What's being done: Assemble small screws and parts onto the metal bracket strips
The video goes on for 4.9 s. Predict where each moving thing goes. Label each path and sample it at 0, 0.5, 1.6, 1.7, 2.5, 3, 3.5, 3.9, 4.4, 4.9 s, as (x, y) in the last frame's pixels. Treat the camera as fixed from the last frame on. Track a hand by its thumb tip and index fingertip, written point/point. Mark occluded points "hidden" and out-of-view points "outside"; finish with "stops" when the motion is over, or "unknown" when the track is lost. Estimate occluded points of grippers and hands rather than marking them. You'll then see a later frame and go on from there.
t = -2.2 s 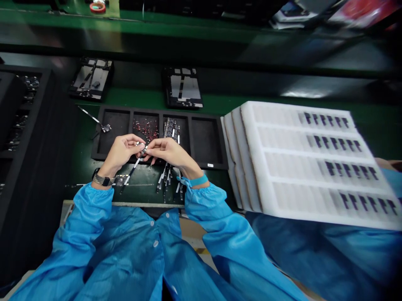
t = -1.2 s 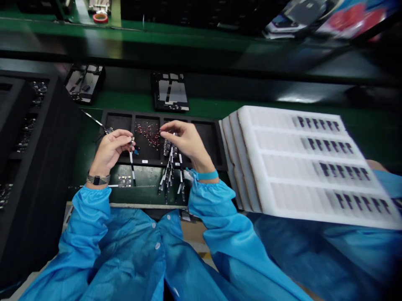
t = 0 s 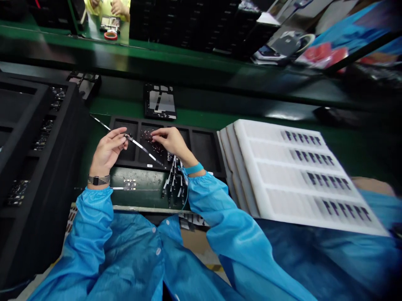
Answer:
small circuit board with white-labelled flex strip: (138, 145) (141, 133) (154, 141) (155, 141) (157, 142) (132, 90) (138, 93) stops
small circuit board with white-labelled flex strip: (127, 184) (127, 184) (127, 184) (127, 184) (127, 184) (127, 184) (127, 184) (124, 183) (124, 179) (121, 178)
small black flex part: (327, 207) (327, 207) (327, 207) (327, 207) (327, 207) (327, 207) (327, 207) (327, 207) (336, 203) (346, 200)
left hand: (127, 139)/(126, 129) (130, 136)/(126, 133) (152, 146)/(144, 145) (152, 147)/(144, 145) (153, 148)/(145, 146) (125, 101)/(127, 99) (138, 165)/(136, 164) (132, 183)/(130, 180) (130, 182)/(127, 178) (128, 178)/(124, 177)
right hand: (151, 137)/(150, 137) (161, 141)/(161, 145) (152, 153)/(152, 156) (152, 153)/(152, 156) (150, 153)/(151, 153) (178, 131)/(174, 135) (199, 129)/(196, 136) outside (317, 137)/(310, 131) (334, 207)/(322, 191)

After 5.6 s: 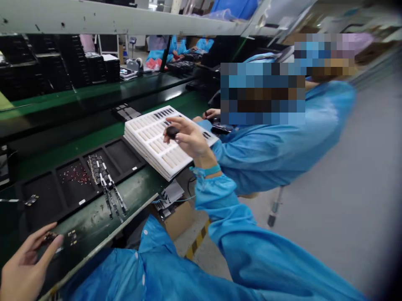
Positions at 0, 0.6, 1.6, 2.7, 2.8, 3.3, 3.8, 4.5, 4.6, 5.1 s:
small circuit board with white-labelled flex strip: (50, 239) (56, 226) (76, 209) (76, 211) (76, 210) (79, 206) stops
small black flex part: (171, 132) (83, 178) (84, 185) (82, 189) (82, 189) (79, 189) stops
left hand: (58, 233)/(51, 226) (68, 202)/(63, 201) (81, 190)/(82, 190) (83, 191)/(85, 192) (84, 191)/(85, 191) (80, 189)/(80, 187) stops
right hand: (175, 137)/(167, 124) (80, 183)/(86, 179) (84, 191)/(82, 188) (85, 190)/(85, 190) (84, 189)/(86, 190) (82, 190)/(87, 190) (81, 192)/(87, 192) (78, 193)/(87, 192) stops

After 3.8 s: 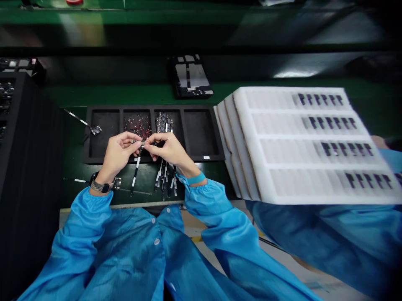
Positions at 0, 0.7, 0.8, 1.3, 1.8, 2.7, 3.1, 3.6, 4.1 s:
small circuit board with white-labelled flex strip: (138, 161) (138, 162) (138, 162) (137, 163) (126, 142) (114, 137) (114, 127) (108, 122) (130, 131)
small black flex part: (143, 145) (143, 146) (143, 146) (143, 147) (118, 133) (104, 130) (106, 130) (109, 133) hidden
left hand: (148, 144)/(141, 141) (148, 145)/(140, 143) (149, 145)/(141, 144) (148, 145)/(140, 143) (115, 129)/(113, 129) (101, 127)/(99, 126) (106, 129)/(102, 120) (108, 129)/(102, 126) (133, 139)/(125, 136)
right hand: (142, 147)/(146, 149) (141, 148)/(146, 149) (140, 149)/(145, 150) (140, 149)/(145, 150) (159, 130)/(161, 128) (149, 135)/(154, 137) (152, 136)/(150, 137) (141, 143)/(141, 145) (136, 146)/(138, 148)

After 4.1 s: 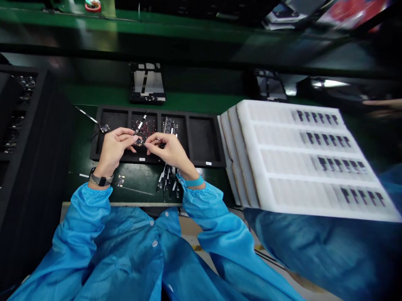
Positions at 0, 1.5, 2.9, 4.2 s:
small circuit board with white-labelled flex strip: (139, 130) (143, 132) (117, 79) (67, 76)
left hand: (142, 138)/(134, 135) (146, 140)/(137, 138) (103, 89)/(100, 77) (123, 179)/(120, 180)
right hand: (144, 145)/(145, 147) (143, 143)/(145, 146) (160, 134)/(165, 131) (145, 143)/(146, 145)

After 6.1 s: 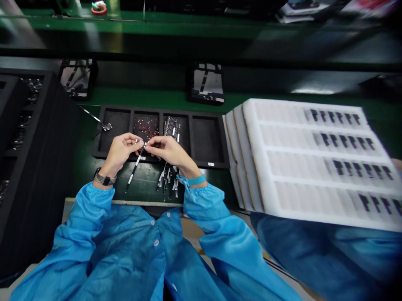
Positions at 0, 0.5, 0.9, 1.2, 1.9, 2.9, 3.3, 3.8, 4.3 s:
small circuit board with white-labelled flex strip: (138, 161) (139, 160) (137, 161) (137, 161) (135, 155) (119, 147) (121, 147) (119, 151) (129, 152)
left hand: (149, 144)/(142, 141) (149, 145)/(140, 142) (147, 147)/(140, 144) (146, 146)/(139, 143) (136, 138)/(131, 137) (116, 131)/(113, 130) (120, 133)/(117, 131) (128, 138)/(129, 133) (139, 150)/(137, 143)
right hand: (143, 148)/(147, 151) (142, 148)/(146, 149) (141, 151)/(145, 150) (141, 149)/(144, 149) (152, 127)/(151, 131) (137, 121)/(138, 120) (135, 127)/(137, 128) (136, 141)/(137, 142) (143, 143)/(143, 145)

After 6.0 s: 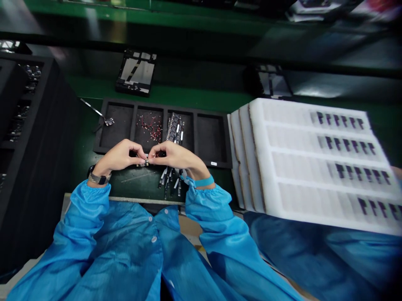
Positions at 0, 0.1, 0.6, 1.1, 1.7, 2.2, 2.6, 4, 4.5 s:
small circuit board with white-labelled flex strip: (144, 161) (144, 162) (144, 162) (143, 159) (126, 36) (106, 63) (105, 61) (85, 61) (85, 61)
bunch of circuit boards with flex strips: (173, 140) (173, 140) (173, 140) (173, 140) (173, 140) (173, 140) (173, 140) (182, 157) (163, 169)
left hand: (146, 163)/(146, 161) (147, 163)/(147, 162) (146, 164)/(146, 163) (148, 153)/(152, 149) (137, 27)/(126, 16) (110, 70)/(105, 69) (98, 75)/(98, 68) (181, 117)/(181, 103) (127, 146)/(120, 140)
right hand: (148, 161)/(148, 164) (149, 162)/(149, 164) (147, 164)/(149, 165) (161, 141)/(160, 140) (179, 121)/(178, 127) (176, 121)/(175, 127) (188, 120)/(187, 115) (195, 118)/(197, 114) (192, 116)/(194, 117)

